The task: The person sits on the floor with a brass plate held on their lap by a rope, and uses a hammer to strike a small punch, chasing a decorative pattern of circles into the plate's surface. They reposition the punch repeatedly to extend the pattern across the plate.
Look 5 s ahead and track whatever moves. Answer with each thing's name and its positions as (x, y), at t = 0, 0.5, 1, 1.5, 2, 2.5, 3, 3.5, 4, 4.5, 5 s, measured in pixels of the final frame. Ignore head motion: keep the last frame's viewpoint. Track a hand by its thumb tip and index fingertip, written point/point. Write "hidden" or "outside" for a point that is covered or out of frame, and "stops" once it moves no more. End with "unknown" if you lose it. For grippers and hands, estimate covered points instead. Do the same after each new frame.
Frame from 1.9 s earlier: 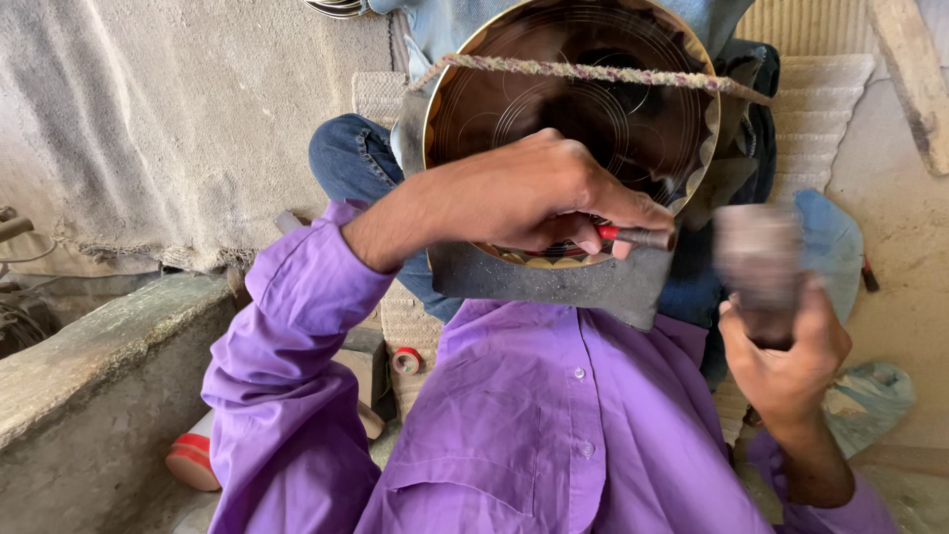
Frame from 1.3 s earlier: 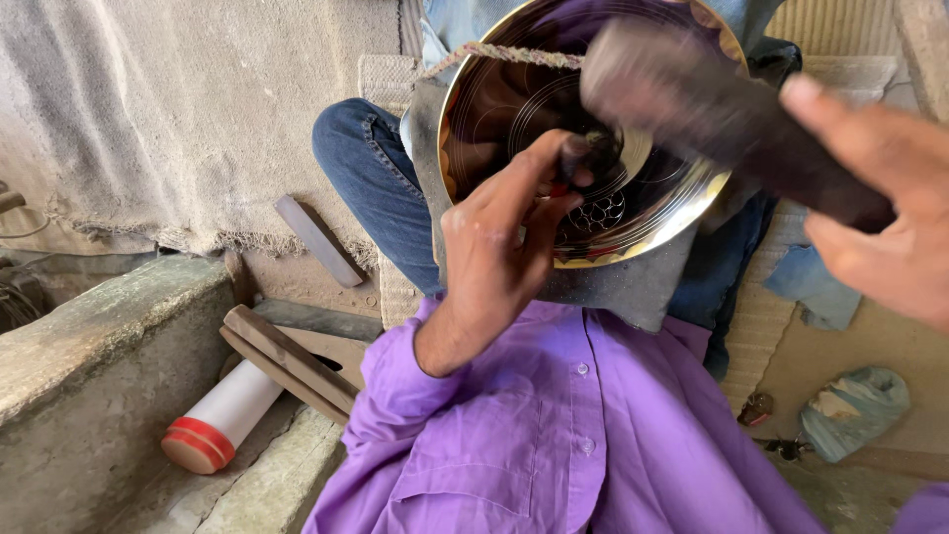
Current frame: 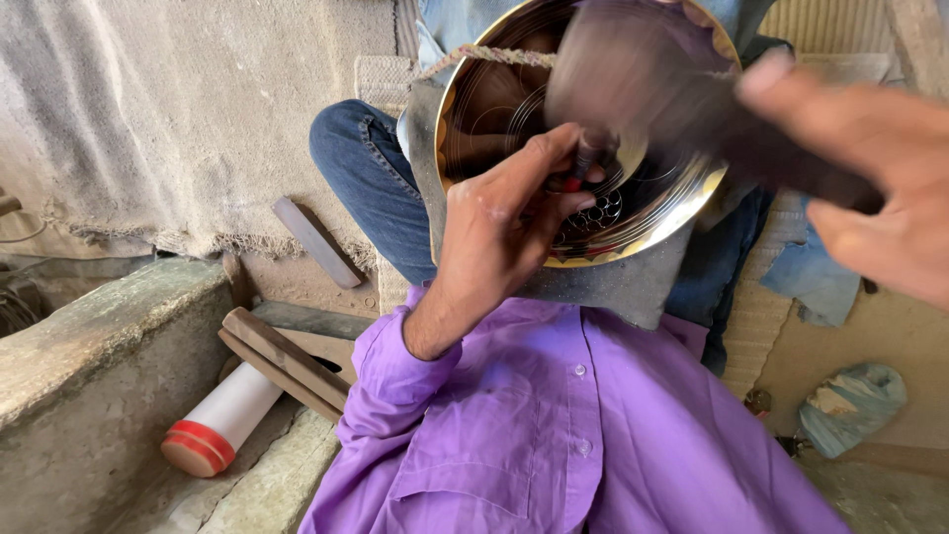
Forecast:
dark wooden mallet: (704, 107) (737, 126) (788, 116) (887, 68) (880, 111) (934, 232) (734, 86) (718, 94) (745, 61) (808, 105) (878, 154)
small metal punch with red band: (580, 166) (603, 173) (571, 70) (547, 140) (605, 149) (619, 151) (585, 153) (568, 161) (559, 150) (623, 154) (654, 173)
round dark brass plate: (589, 122) (589, 122) (582, 115) (613, 113) (610, 119) stops
left hand: (584, 195)/(578, 128) (587, 206)/(611, 138) (567, 102)/(571, 41) (575, 159)/(552, 107) (605, 173)/(604, 107) (602, 182)/(616, 116) (596, 174)/(587, 128) (584, 182)/(547, 123) (579, 175)/(549, 137) (606, 185)/(622, 123) (627, 195)/(675, 135)
right hand: (816, 198)/(772, 65) (804, 220)/(812, 108) (687, 215)/(818, 131) (760, 126)/(904, 44) (751, 210)/(827, 167) (867, 214)/(908, 187) (855, 164)/(824, 76) (895, 97)/(800, 29) (913, 121)/(830, 56) (888, 206)/(915, 126) (805, 240)/(913, 141)

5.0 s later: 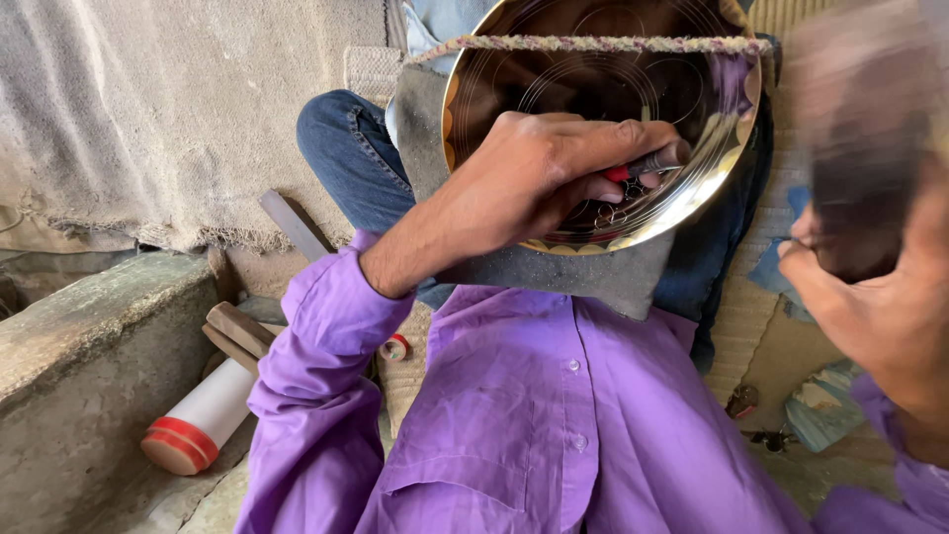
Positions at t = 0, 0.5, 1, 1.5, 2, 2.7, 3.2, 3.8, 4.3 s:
dark wooden mallet: (863, 148) (837, 225) (871, 290) (739, 150) (684, 82) (697, 107) (831, 119) (792, 225) (894, 166)
small metal punch with red band: (644, 165) (648, 201) (643, 201) (600, 150) (522, 160) (553, 171) (626, 154) (640, 184) (624, 169)
left hand: (617, 187)/(665, 126) (615, 222)/(689, 176) (610, 221)/(691, 181) (585, 175)/(607, 114) (550, 173)/(508, 139) (574, 172)/(537, 144) (609, 188)/(631, 115) (611, 205)/(678, 160) (598, 200)/(654, 130)
right hand: (791, 234)/(897, 134) (755, 280)/(821, 224) (776, 284)/(891, 276) (798, 225)/(859, 119) (855, 135)/(734, 63) (826, 129)/(778, 59) (823, 203)/(865, 140) (746, 283)/(833, 206) (806, 257)/(841, 202)

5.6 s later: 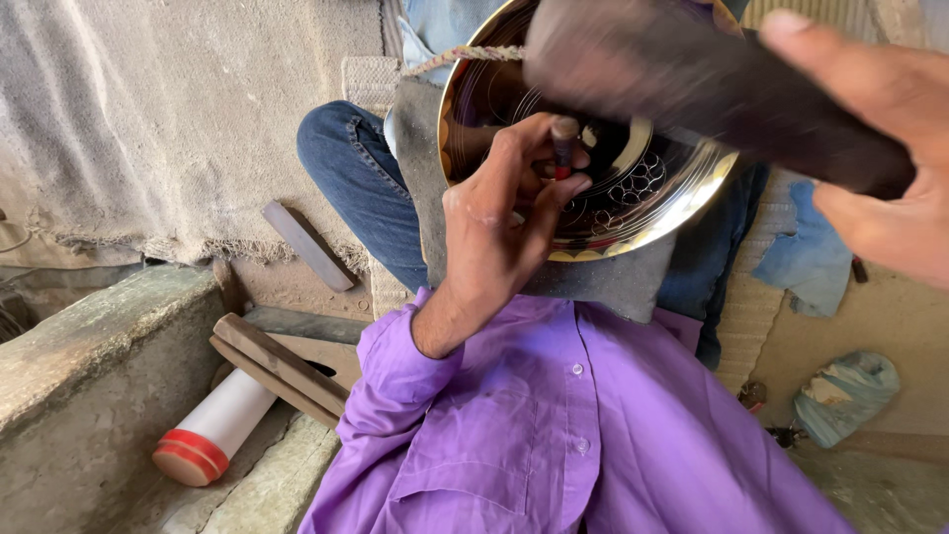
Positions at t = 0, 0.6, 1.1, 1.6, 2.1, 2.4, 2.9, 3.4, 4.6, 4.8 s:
dark wooden mallet: (712, 92) (833, 210) (774, 285) (827, 228) (851, 330) (786, 209) (822, 92) (737, 106) (745, 278) (743, 307)
small metal punch with red band: (564, 150) (644, 196) (647, 245) (655, 134) (673, 186) (664, 185) (603, 135) (584, 146) (662, 249) (651, 265)
left hand: (577, 177)/(558, 117) (622, 218)/(682, 161) (605, 260)/(691, 241) (633, 181)/(689, 88) (636, 206)/(720, 158) (635, 212)/(700, 155) (592, 170)/(593, 111) (597, 161)/(580, 94) (621, 259)/(709, 250) (614, 267)/(700, 280)
right hand: (847, 160)/(771, 83) (794, 273)/(875, 196) (724, 294)/(805, 280) (699, 258)/(767, 233) (795, 313)/(939, 302) (796, 267)/(886, 240) (830, 194)/(861, 70) (806, 160)/(811, 60) (730, 298)/(814, 291) (712, 285)/(748, 297)

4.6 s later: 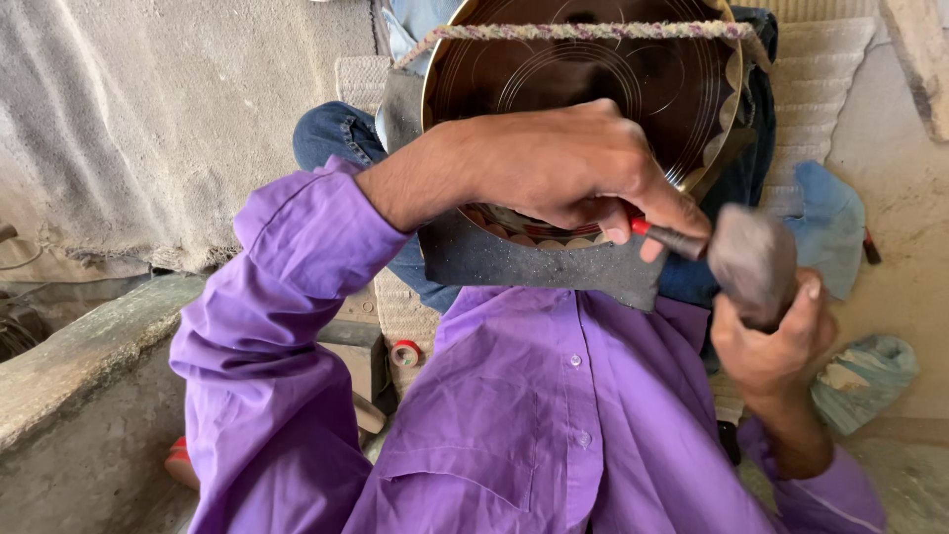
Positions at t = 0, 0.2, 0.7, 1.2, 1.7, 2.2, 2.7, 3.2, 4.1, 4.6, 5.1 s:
dark wooden mallet: (753, 264) (752, 294) (860, 194) (734, 96) (759, 93) (907, 262) (756, 282) (803, 369) (738, 159) (699, 84) (690, 59)
small metal punch with red band: (664, 236) (654, 253) (663, 192) (583, 143) (580, 145) (652, 174) (659, 248) (646, 271) (610, 164) (531, 162) (515, 163)
left hand: (624, 248)/(713, 235) (616, 257)/(705, 266) (605, 211)/(697, 162) (585, 170)/(581, 112) (597, 172)/(582, 101) (630, 206)/(680, 131) (621, 249)/(710, 243) (608, 276)/(688, 297) (590, 195)/(628, 122) (550, 180)/(523, 138) (540, 180)/(502, 141)
right hand: (738, 286)/(825, 274) (720, 274)/(756, 283) (770, 252)/(853, 201) (827, 170)/(823, 49) (819, 156)/(839, 104) (837, 259)/(856, 253) (725, 292)/(807, 285) (729, 288)/(749, 297) (785, 237)/(840, 132) (836, 136)/(764, 48) (833, 125)/(748, 55)

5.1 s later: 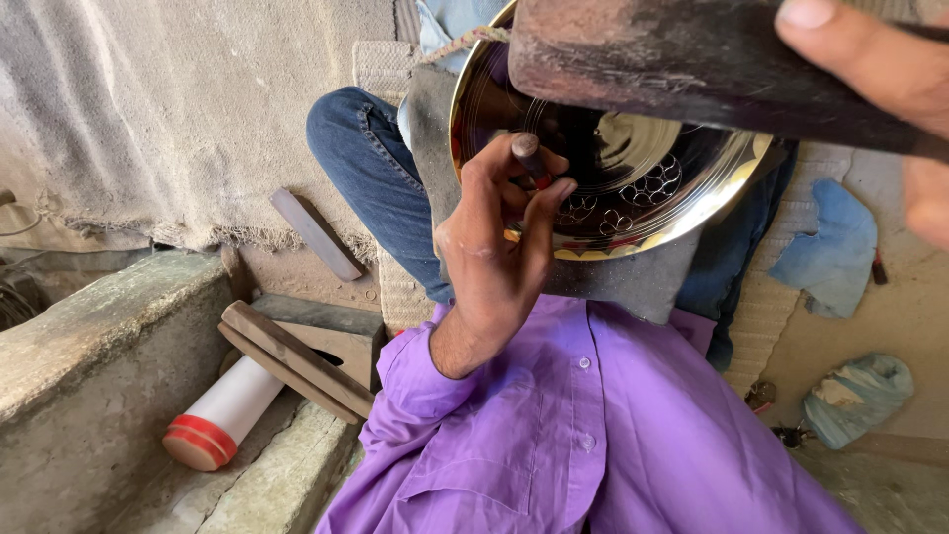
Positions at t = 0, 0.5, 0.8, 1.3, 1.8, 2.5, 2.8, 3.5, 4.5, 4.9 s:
dark wooden mallet: (719, 67) (711, 90) (746, 131) (791, 245) (744, 283) (839, 155) (727, 139) (720, 70) (795, 171) (830, 324)
small metal punch with red band: (534, 163) (563, 156) (586, 152) (651, 218) (645, 240) (623, 164) (559, 160) (535, 155) (635, 177) (645, 228)
left hand: (557, 182)/(522, 140) (574, 180)/(555, 121) (592, 181)/(598, 107) (626, 243)/(707, 196) (604, 257)/(708, 239) (595, 197)/(635, 129) (571, 180)/(562, 124) (559, 169)/(519, 123) (608, 207)/(665, 146) (606, 248)/(696, 222)
right hand: (859, 145)/(781, 68) (847, 154)/(784, 59) (828, 200)/(814, 96) (726, 299)/(821, 263) (714, 306)/(778, 296) (793, 251)/(860, 163) (834, 187)/(816, 78) (853, 157)/(789, 93) (781, 269)/(855, 196) (750, 308)/(905, 311)

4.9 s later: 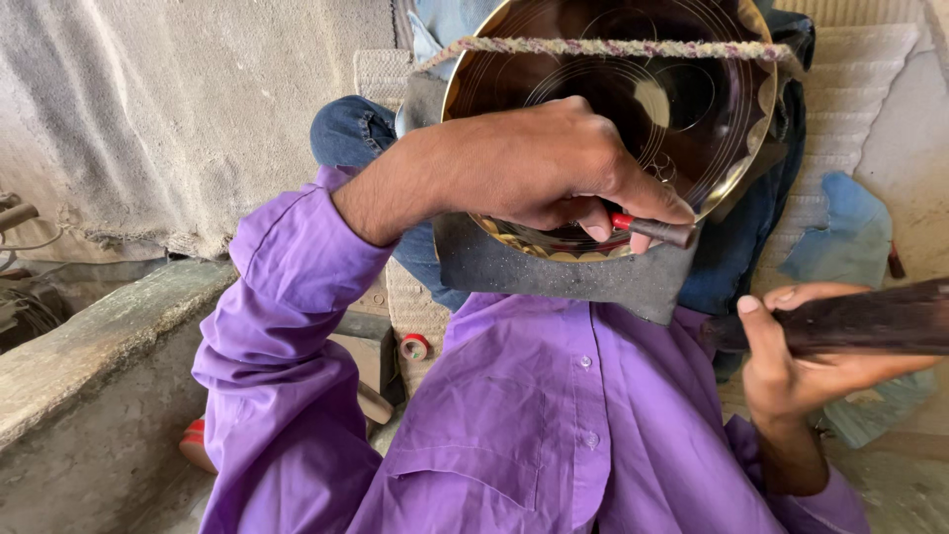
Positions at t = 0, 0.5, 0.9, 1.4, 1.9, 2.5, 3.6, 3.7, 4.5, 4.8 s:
dark wooden mallet: (845, 320) (775, 178) (701, 129) (695, 119) (740, 63) (874, 124) (828, 188) (859, 163) (913, 54) (900, 75)
small metal punch with red band: (648, 227) (631, 172) (545, 162) (530, 159) (524, 149) (621, 155) (617, 112) (625, 98) (580, 126) (568, 113)
left hand: (610, 248)/(700, 220) (593, 198)/(652, 131) (558, 172)/(540, 108) (550, 170)/(510, 119) (551, 162)/(509, 122) (598, 184)/(632, 115) (607, 156)/(651, 88) (606, 140)/(649, 64) (593, 157)/(586, 102) (577, 133)/(573, 86)
right hand: (762, 305)/(923, 305) (780, 257)/(847, 184) (835, 182)/(786, 102) (835, 155)/(766, 74) (846, 149)/(786, 54) (826, 232)/(869, 138) (738, 262)/(842, 198) (731, 252)/(869, 185) (767, 131)/(928, 37) (739, 162)/(855, 97)

